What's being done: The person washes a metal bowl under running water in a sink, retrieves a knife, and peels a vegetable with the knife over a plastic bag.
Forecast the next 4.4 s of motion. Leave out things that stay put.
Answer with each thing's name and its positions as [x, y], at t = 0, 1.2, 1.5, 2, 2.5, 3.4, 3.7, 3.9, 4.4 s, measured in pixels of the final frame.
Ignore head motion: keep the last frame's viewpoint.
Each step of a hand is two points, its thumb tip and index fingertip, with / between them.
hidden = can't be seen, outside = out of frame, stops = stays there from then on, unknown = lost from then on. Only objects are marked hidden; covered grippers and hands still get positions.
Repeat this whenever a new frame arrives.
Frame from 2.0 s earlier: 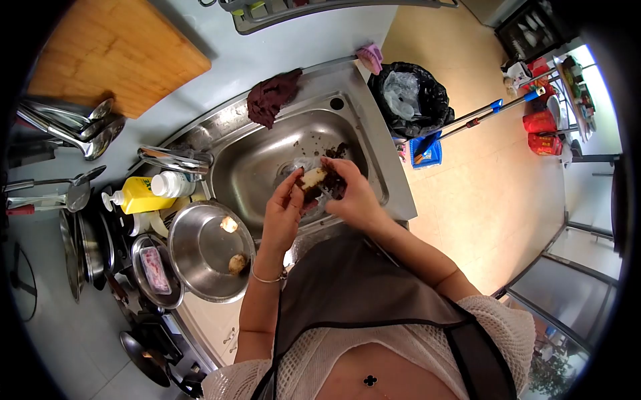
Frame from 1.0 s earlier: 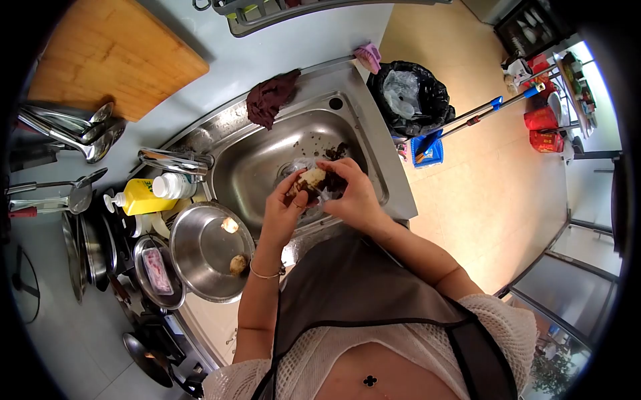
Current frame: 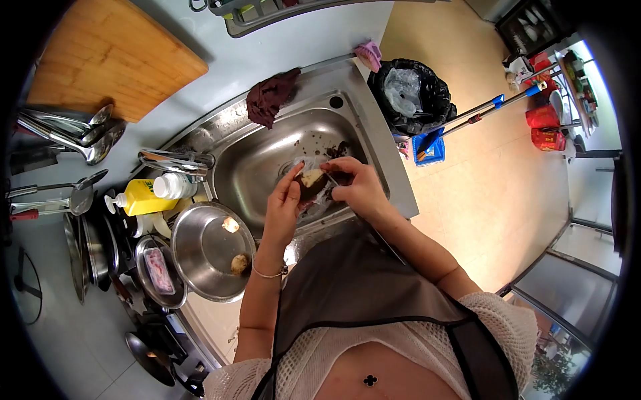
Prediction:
small paring knife: [332, 181] [336, 187] [323, 197] [329, 190] [330, 190] [334, 186] [326, 197] [335, 183] [333, 184]
left hand: [299, 184]/[305, 168] [310, 200]/[300, 170] [313, 193]/[306, 168] [305, 199]/[301, 173] [308, 205]/[305, 177] [298, 197]/[306, 178] [307, 194]/[306, 174] [303, 196]/[310, 177] [295, 192]/[305, 176]
right hand: [334, 194]/[324, 161] [335, 198]/[322, 169] [330, 201]/[323, 163] [331, 202]/[320, 170] [332, 199]/[321, 175] [333, 198]/[318, 171] [332, 196]/[324, 165] [334, 197]/[321, 174] [332, 197]/[319, 174]

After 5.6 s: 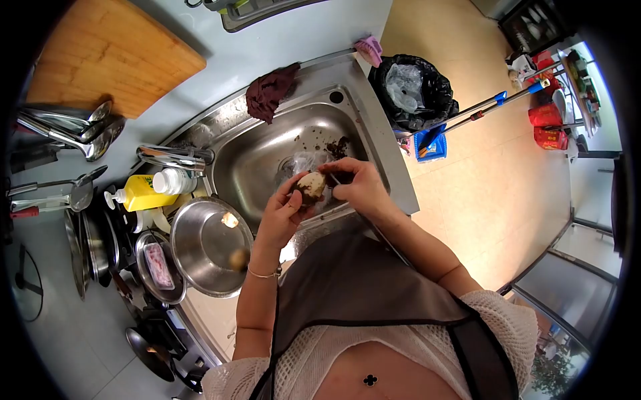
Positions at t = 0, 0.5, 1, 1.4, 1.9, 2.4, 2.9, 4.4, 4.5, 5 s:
small paring knife: [335, 181] [328, 181] [328, 186] [328, 190] [327, 186] [333, 182] hidden [329, 189] [326, 192] [321, 199]
clear plastic bag: [307, 165] [307, 165] [307, 165] [307, 165] [307, 165] [307, 165] [299, 179] [300, 169] stops
left hand: [297, 188]/[305, 172] [296, 193]/[301, 172] [303, 200]/[301, 179] [312, 204]/[297, 184] [285, 186]/[304, 173] [291, 193]/[305, 179] [304, 194]/[291, 171] [300, 207]/[295, 176] [302, 203]/[296, 173] [302, 202]/[296, 172]
right hand: [332, 194]/[323, 165] [330, 193]/[323, 169] [326, 199]/[319, 177] [329, 200]/[318, 180] [331, 199]/[319, 172] [334, 192]/[324, 171] [331, 190]/[333, 146] [332, 204]/[312, 176] [327, 205]/[315, 170] [324, 207]/[313, 170]

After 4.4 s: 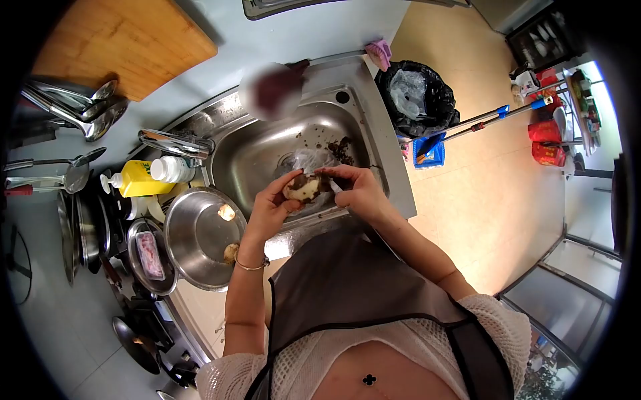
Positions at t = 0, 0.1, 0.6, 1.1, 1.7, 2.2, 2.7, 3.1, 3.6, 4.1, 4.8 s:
small paring knife: [334, 186] [330, 190] [324, 197] [324, 196] [337, 183] [336, 183] [324, 199] [327, 190] [322, 203] [322, 200] [320, 205]
right hand: [335, 202]/[317, 172] [330, 202]/[320, 167] [327, 204]/[319, 166] [329, 202]/[320, 160] [334, 201]/[323, 168] [334, 198]/[323, 171] [326, 201]/[321, 164] [329, 200]/[322, 165] [327, 206]/[319, 173] [327, 201]/[326, 167] [320, 204]/[324, 172]

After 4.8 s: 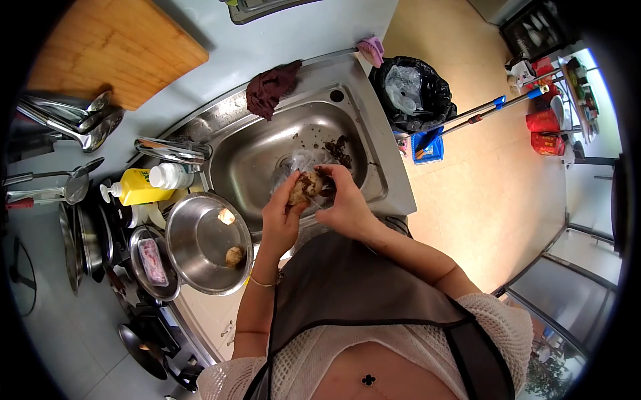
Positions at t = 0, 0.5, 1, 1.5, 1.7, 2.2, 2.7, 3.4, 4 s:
small paring knife: [317, 205] [323, 194] [329, 185] [331, 184] [327, 186] [328, 190] [324, 193] [328, 188] [317, 202]
right hand: [317, 204]/[320, 171] [326, 199]/[322, 170] [327, 197]/[323, 171] [330, 194]/[321, 173] [327, 194]/[322, 167] [330, 206]/[319, 174] [325, 206]/[312, 176] [330, 198]/[317, 175] [320, 200]/[313, 172]

